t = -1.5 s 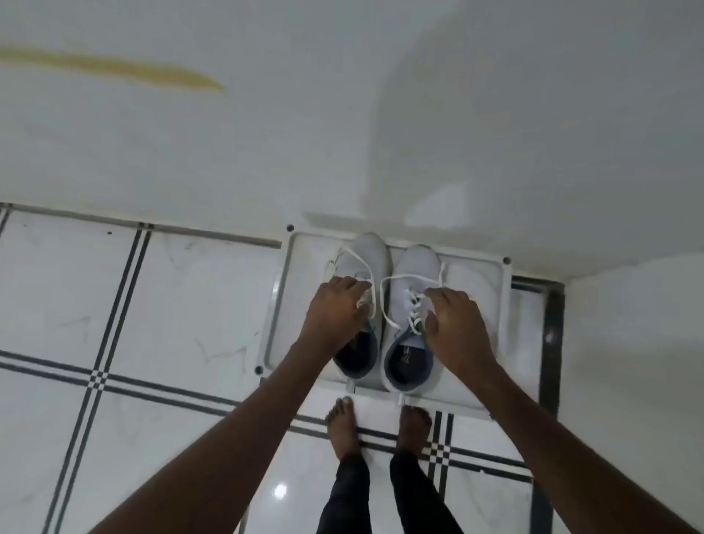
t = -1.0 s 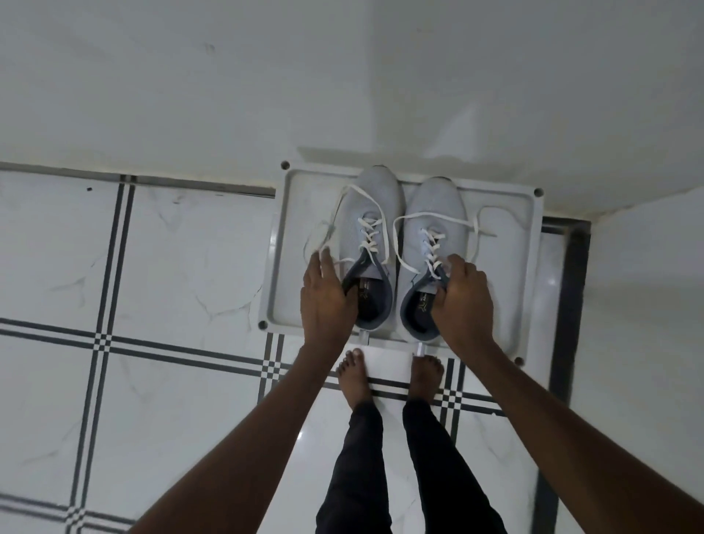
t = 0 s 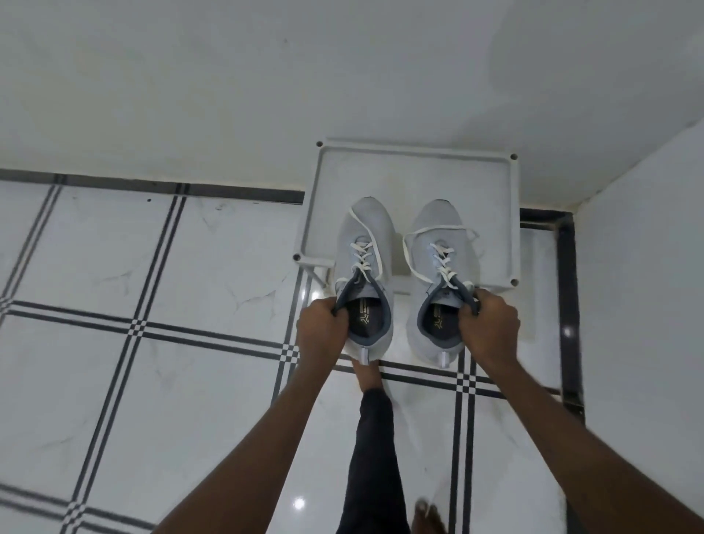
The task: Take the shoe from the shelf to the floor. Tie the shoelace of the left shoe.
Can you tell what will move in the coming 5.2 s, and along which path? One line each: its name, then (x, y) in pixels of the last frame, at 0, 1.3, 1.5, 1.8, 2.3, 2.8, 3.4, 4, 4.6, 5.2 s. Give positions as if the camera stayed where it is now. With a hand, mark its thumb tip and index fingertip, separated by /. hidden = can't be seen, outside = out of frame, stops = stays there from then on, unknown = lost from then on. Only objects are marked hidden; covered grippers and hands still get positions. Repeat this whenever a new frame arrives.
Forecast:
grey sneaker with white laces: (365, 279) (336, 369) (324, 370) (324, 370) (322, 376) (317, 374) (316, 372) (315, 373) (311, 381) (311, 380)
grey sneaker with white laces: (442, 282) (386, 370) stops
left hand: (338, 311)/(342, 322) (319, 390)/(323, 390) (313, 385)/(313, 386) (311, 375)/(313, 358) (307, 370)/(308, 376) (300, 371)/(300, 369) (295, 375)/(298, 376) (306, 358)/(305, 359) (305, 356)/(307, 365) (301, 360)/(304, 356)
right hand: (470, 305)/(470, 308) (392, 383)/(404, 378) (361, 374)/(366, 362) (334, 371)/(327, 362) (339, 369)/(340, 371) (338, 364)/(338, 369) (339, 369)/(338, 372) (331, 360)/(328, 368) (314, 354)/(312, 360) (309, 360)/(305, 358)

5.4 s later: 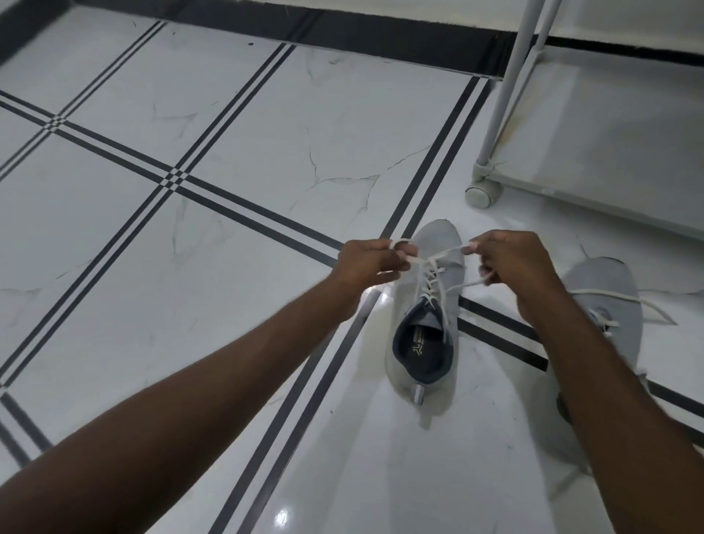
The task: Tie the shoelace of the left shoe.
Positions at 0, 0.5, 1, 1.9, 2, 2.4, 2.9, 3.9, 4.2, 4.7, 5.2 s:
grey sneaker with white laces: (428, 306) (429, 305) (429, 311) (423, 317) (423, 316) (418, 315) (417, 317) (422, 314) stops
left hand: (402, 261)/(409, 256) (416, 295)/(414, 285) (384, 300)/(391, 303) (380, 278)/(380, 288) (390, 275)/(401, 276) (414, 266)/(420, 268) (421, 285)/(429, 288) (419, 297)/(407, 296) (371, 312)/(362, 318) (403, 321)/(391, 316) (393, 306)/(394, 304)
right hand: (475, 248)/(465, 251) (451, 303)/(436, 288) (465, 314)/(458, 314) (464, 314)/(460, 312) (451, 305)/(447, 305) (433, 282)/(429, 279) (428, 283)/(423, 268) (443, 300)/(441, 301) (481, 318)/(473, 317) (457, 305)/(451, 299) (448, 296)/(447, 299)

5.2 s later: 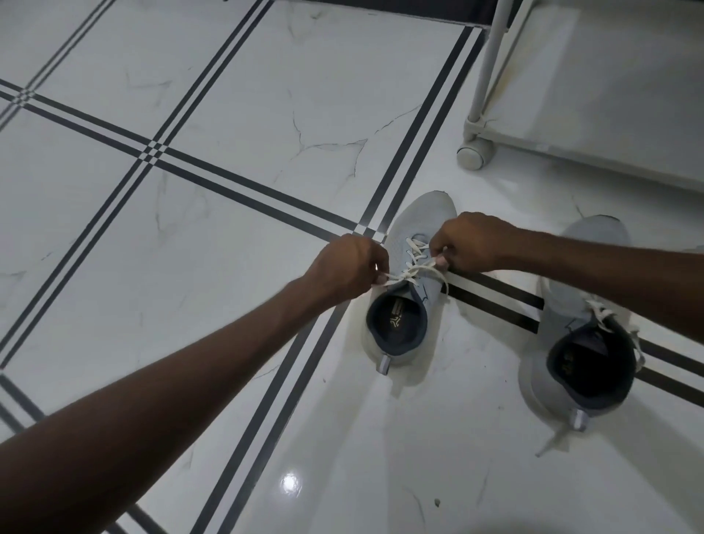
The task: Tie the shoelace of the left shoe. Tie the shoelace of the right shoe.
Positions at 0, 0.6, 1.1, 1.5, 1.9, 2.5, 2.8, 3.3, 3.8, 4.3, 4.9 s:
grey sneaker with white laces: (585, 317) (585, 317) (585, 317) (585, 317) (585, 317) (585, 317) (585, 317) (585, 317) (585, 317) (603, 321) (601, 321)
left hand: (382, 273)/(384, 271) (361, 279)/(368, 293) (340, 295)/(354, 303) (349, 289)/(348, 300) (419, 286)/(406, 247) (397, 288)/(393, 285) (398, 278)/(387, 284) (390, 269)/(380, 276) (554, 267)/(563, 257) (546, 295)/(554, 299) (568, 275)/(541, 297)
right hand: (439, 262)/(438, 265) (458, 266)/(464, 283) (466, 269)/(478, 275) (467, 269)/(469, 280) (430, 278)/(424, 258) (431, 284)/(443, 286) (432, 275)/(441, 274) (448, 270)/(452, 271) (637, 284)/(637, 287) (668, 352)/(669, 357) (647, 324)/(630, 335)

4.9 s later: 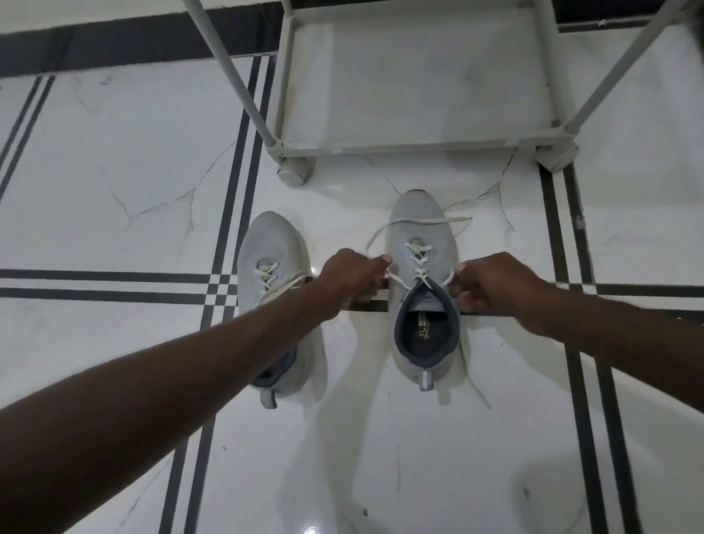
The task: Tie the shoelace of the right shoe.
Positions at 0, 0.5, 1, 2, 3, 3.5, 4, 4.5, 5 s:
left hand: (388, 255)/(380, 282) (450, 238)/(455, 248) (409, 234)/(411, 230) (412, 277)/(408, 271) (392, 286)/(397, 269) (385, 288)/(393, 286) (370, 299)/(365, 306) (415, 234)/(414, 237) (406, 261)/(410, 242)
right hand: (456, 273)/(448, 287) (442, 188)/(434, 189) (439, 246)/(423, 241) (450, 275)/(439, 275) (472, 282)/(450, 260) (462, 282)/(460, 285) (492, 286)/(490, 296) (432, 253)/(426, 259) (424, 259)/(407, 241)

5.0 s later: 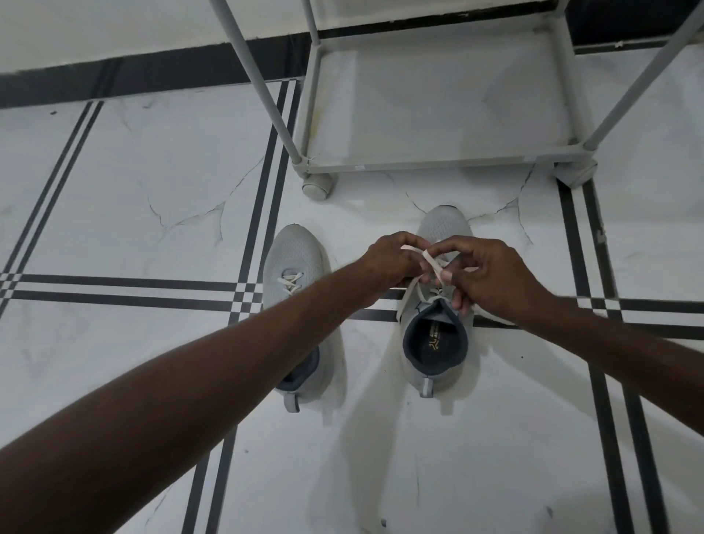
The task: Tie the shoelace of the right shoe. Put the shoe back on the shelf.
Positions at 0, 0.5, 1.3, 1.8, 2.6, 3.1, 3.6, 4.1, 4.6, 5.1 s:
grey sneaker with white laces: (438, 299) (438, 300) (438, 298) (439, 301) (439, 302) (434, 301) (436, 303) (436, 307) (433, 309) (401, 299)
left hand: (426, 272)/(430, 254) (440, 270)/(447, 272) (437, 277)/(434, 276) (393, 315)/(390, 313) (380, 312)/(386, 319) (360, 320)/(370, 327) (420, 318)/(413, 297) (403, 311)/(398, 315) (351, 317)/(324, 265) (306, 357)/(294, 351)
right hand: (444, 270)/(428, 252) (441, 274)/(438, 257) (452, 281)/(442, 283) (484, 284)/(483, 291) (477, 287)/(497, 303) (477, 294)/(490, 302) (446, 310)/(450, 304) (456, 309)/(455, 309) (460, 307)/(474, 302) (417, 338)/(425, 320)

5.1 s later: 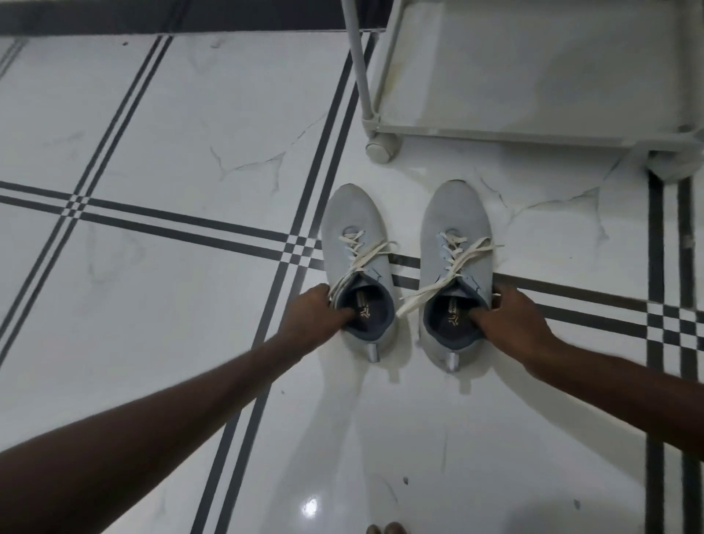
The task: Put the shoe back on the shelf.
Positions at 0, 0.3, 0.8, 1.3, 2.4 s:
grey sneaker with white laces: (359, 270) (370, 268) (263, 50) hidden outside
grey sneaker with white laces: (455, 273) (438, 271) (461, 91) hidden outside
left hand: (354, 313)/(340, 307) (357, 312)/(353, 306) (238, 185)/(237, 198) unknown
right hand: (468, 313)/(477, 298) (459, 306)/(463, 294) (517, 159)/(520, 132) unknown

